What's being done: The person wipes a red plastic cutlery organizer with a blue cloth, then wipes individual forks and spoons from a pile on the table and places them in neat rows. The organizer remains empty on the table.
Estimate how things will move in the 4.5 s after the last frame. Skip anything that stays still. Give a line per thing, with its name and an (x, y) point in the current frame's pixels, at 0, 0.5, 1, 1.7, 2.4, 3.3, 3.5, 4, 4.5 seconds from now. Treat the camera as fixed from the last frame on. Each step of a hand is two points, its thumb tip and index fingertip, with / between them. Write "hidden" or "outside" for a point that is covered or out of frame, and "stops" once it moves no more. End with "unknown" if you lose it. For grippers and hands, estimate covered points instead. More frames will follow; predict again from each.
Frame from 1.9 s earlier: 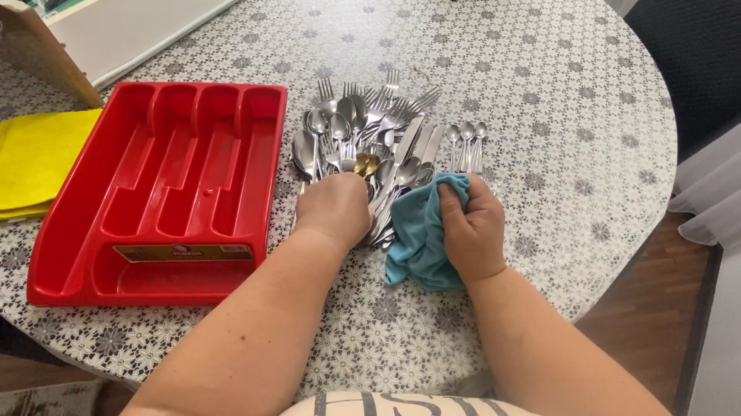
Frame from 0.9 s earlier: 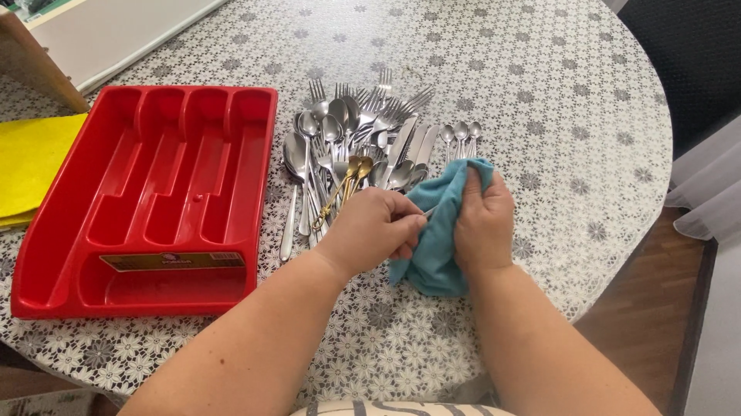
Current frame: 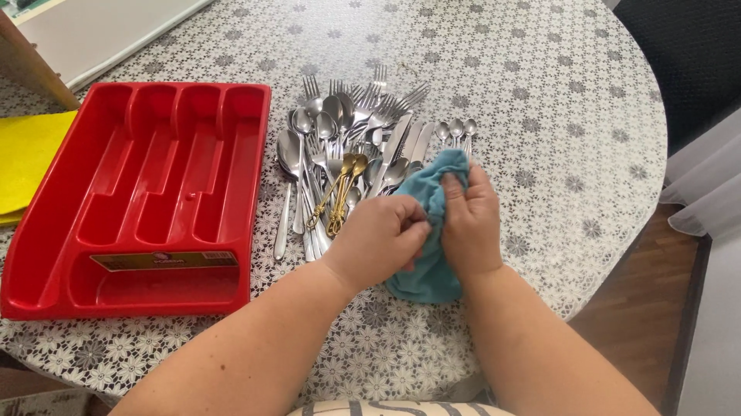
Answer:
blue cloth: (430, 225) (429, 224) (555, 192) (509, 212) (437, 234) (435, 239) (437, 242) (430, 248) (423, 244)
silver teaspoon: hidden hidden hidden hidden hidden (425, 211) (433, 209) (420, 226) (409, 225)
left hand: (424, 231)/(425, 238) (429, 233)/(427, 242) (439, 187)/(436, 207) (451, 167)/(433, 170) (349, 224)/(337, 223) (411, 227)/(416, 232) (415, 222)/(423, 233) (412, 236)/(420, 250) (407, 234)/(416, 234)
right hand: (445, 173)/(436, 182) (439, 178)/(433, 179) (646, 151)/(619, 159) (548, 164)/(535, 185) (483, 167)/(475, 193) (465, 180)/(458, 198) (479, 170)/(468, 202) (453, 176)/(446, 181) (419, 192)/(428, 174)

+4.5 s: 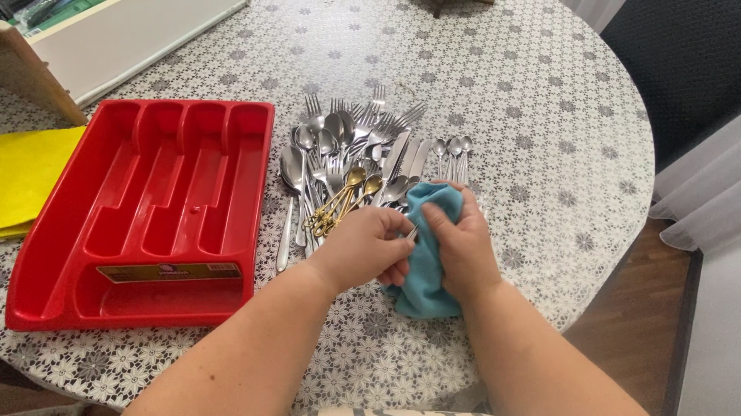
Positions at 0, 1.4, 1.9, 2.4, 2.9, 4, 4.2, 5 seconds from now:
blue cloth: (426, 252) (500, 218) (434, 231) (402, 248) (410, 257) (416, 252) (413, 259) (429, 248)
silver teaspoon: (413, 233) (435, 160) stops
silver teaspoon: hidden hidden hidden (369, 205) hidden hidden hidden (412, 237)
left hand: (411, 242)/(419, 243) (406, 178)/(396, 181) (344, 241)/(334, 250) (360, 231)/(359, 245) (397, 239)/(406, 250) (401, 243)/(407, 259) (395, 251)/(397, 268) (408, 247)/(415, 256)
right hand: (423, 203)/(431, 185) (523, 185)/(530, 180) (463, 177)/(467, 168) (420, 205)/(413, 195) (401, 207)/(398, 207) (417, 203)/(415, 203) (401, 219)/(404, 192) (440, 188)/(436, 202)

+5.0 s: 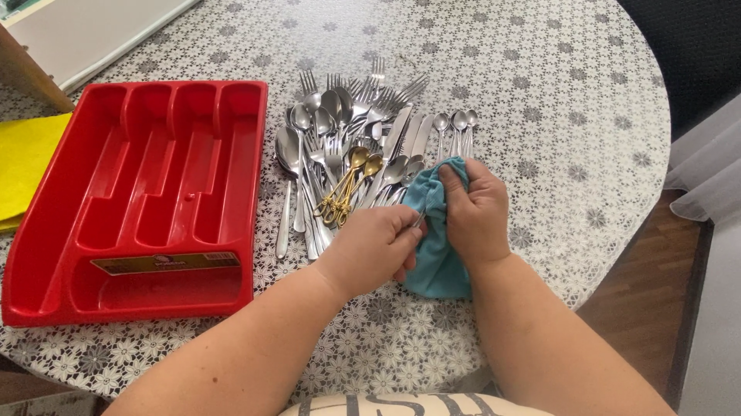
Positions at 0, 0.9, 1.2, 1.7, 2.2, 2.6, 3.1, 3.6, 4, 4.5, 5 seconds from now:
blue cloth: (435, 231) (463, 225) (528, 210) (507, 213) (515, 197) (400, 238) (409, 221) (423, 220) (414, 231) (419, 231) (402, 247)
silver teaspoon: (418, 221) (451, 203) (448, 141) (443, 136) (437, 132) stops
small gold spoon: (347, 179) (347, 179) (347, 179) (347, 179) (347, 179) (361, 183) (381, 190) (405, 197) (409, 194) (408, 189) (428, 162)
left hand: (414, 231)/(421, 240) (420, 236)/(431, 243) (445, 172)/(438, 174) (455, 157)/(440, 161) (331, 181)/(326, 184) (335, 185)/(328, 186) (339, 172)/(334, 176) (380, 217)/(388, 219) (393, 217)/(398, 225) (380, 213)/(393, 218) (393, 203)/(400, 208)
right hand: (445, 168)/(442, 183) (507, 144)/(486, 180) (582, 148)/(565, 177) (551, 156)/(540, 185) (574, 139)/(557, 170) (430, 158)/(425, 183) (461, 157)/(444, 160) (450, 153)/(451, 175) (433, 157)/(435, 165) (427, 164)/(432, 165) (393, 170)/(395, 195)

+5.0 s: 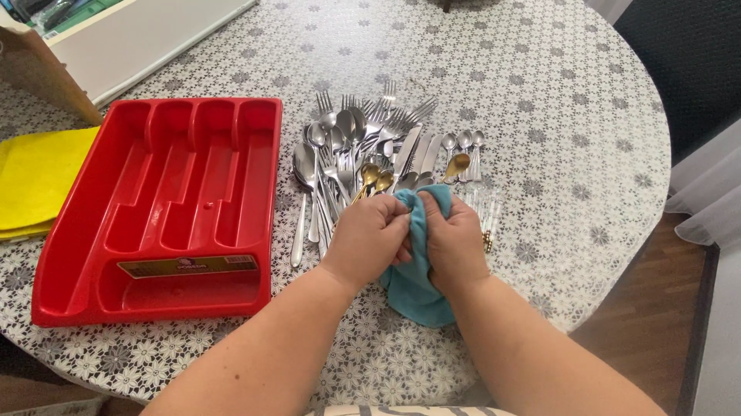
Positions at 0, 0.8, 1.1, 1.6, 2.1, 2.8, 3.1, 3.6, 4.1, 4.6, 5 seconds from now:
blue cloth: (417, 260) (500, 266) (499, 264) (457, 247) (404, 238) (426, 237) (427, 239) (415, 239) (531, 219) (522, 244) (522, 247)
small gold spoon: (445, 180) (523, 171) (529, 169) (529, 169) (529, 169) (529, 169) (529, 169) (529, 169) (529, 169) hidden hidden
small gold spoon: hidden hidden hidden hidden hidden (425, 208) (420, 212) (407, 222) (502, 199) (532, 170) (529, 162)
left hand: (408, 218)/(414, 222) (519, 183)/(515, 209) (478, 194)/(467, 199) (347, 195)/(338, 202) (388, 222)/(393, 229) (401, 239)/(407, 240) (391, 236)/(404, 234) (398, 230)/(406, 224) (452, 238)/(454, 236) (507, 193)/(504, 206) (496, 195)/(493, 202)
right hand: (409, 187)/(411, 211) (546, 218)/(545, 240) (547, 216)/(547, 239) (479, 188)/(485, 210) (406, 193)/(402, 197) (449, 168)/(455, 183) (433, 181)/(435, 184) (441, 173)/(434, 200) (599, 156)/(582, 169) (566, 189)/(562, 214) (563, 191)/(560, 212)

